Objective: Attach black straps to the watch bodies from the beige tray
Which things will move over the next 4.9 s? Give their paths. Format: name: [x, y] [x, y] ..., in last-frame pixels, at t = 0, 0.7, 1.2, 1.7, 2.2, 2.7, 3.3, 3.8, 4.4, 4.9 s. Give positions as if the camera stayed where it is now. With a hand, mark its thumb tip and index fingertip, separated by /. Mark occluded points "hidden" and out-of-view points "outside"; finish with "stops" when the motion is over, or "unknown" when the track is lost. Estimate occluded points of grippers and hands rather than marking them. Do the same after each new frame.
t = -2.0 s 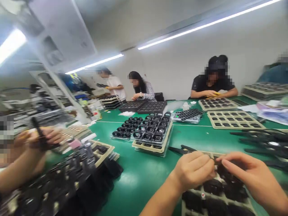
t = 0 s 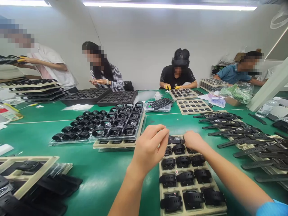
black watch with strap: [177, 140] [175, 131] [169, 137] [190, 138] [189, 139] [180, 145] [187, 147] [186, 152] [189, 147] [193, 148]
left hand: [166, 134]/[171, 134] [175, 130]/[176, 136] [161, 122]/[166, 128] [182, 140]/[184, 139] [185, 143]/[186, 138] [166, 130]/[174, 129] [178, 138]/[183, 133] [185, 143]/[186, 134] [186, 145]/[188, 135] [187, 145]/[184, 130]
right hand: [183, 141]/[184, 137] [176, 124]/[173, 127] [186, 139]/[177, 141] [187, 128]/[191, 143] [189, 127]/[190, 142] [191, 136]/[182, 145] [189, 131]/[185, 144] [186, 134]/[180, 139] [188, 139]/[186, 151] [190, 136]/[185, 149]

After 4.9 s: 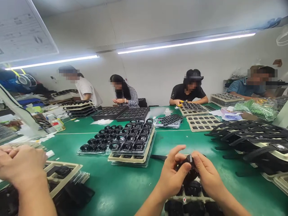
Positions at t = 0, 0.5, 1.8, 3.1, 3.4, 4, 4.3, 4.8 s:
black watch with strap: [189, 167] [189, 168] [192, 162] [193, 179] [199, 182] [201, 183] [200, 179] [187, 164]
left hand: [189, 165]/[188, 149] [189, 164]/[185, 157] [193, 163]/[191, 154] [194, 162]/[195, 173] [201, 170]/[208, 180] [204, 171]/[208, 182] [205, 172]/[207, 177] [189, 165]/[192, 154]
right hand: [193, 156]/[190, 170] [191, 154]/[192, 168] [197, 149]/[189, 150] [194, 149]/[197, 160] [205, 141]/[204, 149] [204, 142]/[203, 149] [204, 143]/[201, 147] [193, 153]/[186, 157]

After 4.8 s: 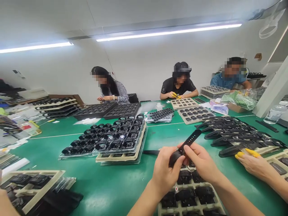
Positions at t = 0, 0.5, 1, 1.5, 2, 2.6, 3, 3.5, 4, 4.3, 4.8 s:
black watch with strap: [177, 158] [172, 156] [173, 154] [179, 159] [180, 151] [179, 154] [179, 159] stops
left hand: [180, 158]/[181, 148] [177, 153]/[172, 147] [167, 146]/[164, 140] [179, 153]/[178, 146] [180, 155]/[179, 147] [181, 154]/[179, 150] [182, 155]/[181, 151] [182, 154]/[181, 148] [182, 158]/[182, 150] [180, 155]/[177, 145] [180, 154]/[176, 144]
right hand: [183, 146]/[176, 150] [181, 157]/[171, 147] [180, 160]/[174, 146] [179, 157]/[171, 145] [184, 148]/[179, 138] [183, 154]/[177, 145] [185, 153]/[178, 153] [184, 153]/[178, 144] [189, 151]/[183, 151] [188, 148]/[182, 149] [187, 150]/[181, 150]

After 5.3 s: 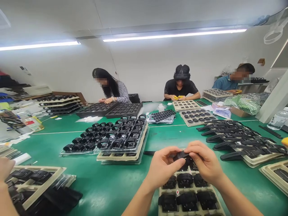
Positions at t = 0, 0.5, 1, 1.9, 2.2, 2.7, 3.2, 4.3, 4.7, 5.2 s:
black watch with strap: [183, 160] [184, 159] [182, 160] [181, 159] [180, 162] [184, 159] [187, 158] [194, 140] [180, 149] [178, 153]
black watch with strap: [150, 153] [150, 153] [150, 153] [150, 153] [150, 153] [150, 153] [150, 153] [150, 153] [166, 155] [163, 155]
left hand: [186, 162]/[183, 153] [186, 160]/[183, 147] [185, 161]/[185, 153] [184, 160]/[182, 153] [188, 163]/[185, 156] [184, 157]/[184, 152] [181, 153]/[182, 149] [167, 148]/[172, 145] [163, 151]/[166, 151] [166, 157]/[165, 151]
right hand: [190, 153]/[184, 154] [190, 153]/[184, 151] [187, 157]/[181, 155] [186, 157]/[184, 156] [185, 159]/[183, 159] [186, 152]/[183, 155] [182, 153]/[177, 150] [194, 140]/[192, 136] [177, 148]/[176, 145] [177, 152]/[175, 149]

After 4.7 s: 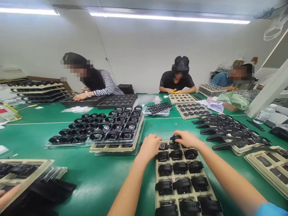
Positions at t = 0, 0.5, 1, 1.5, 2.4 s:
black watch with strap: [162, 146] [159, 147] [160, 147] [150, 132] [182, 142]
left hand: [160, 142]/[162, 142] [162, 148]/[161, 143] [159, 148]/[157, 143] [152, 134]/[150, 139] [189, 140]/[183, 136]
right hand: [173, 140]/[172, 137] [173, 144]/[171, 141] [174, 145]/[173, 142] [180, 139]/[177, 137] [187, 130]/[182, 134]

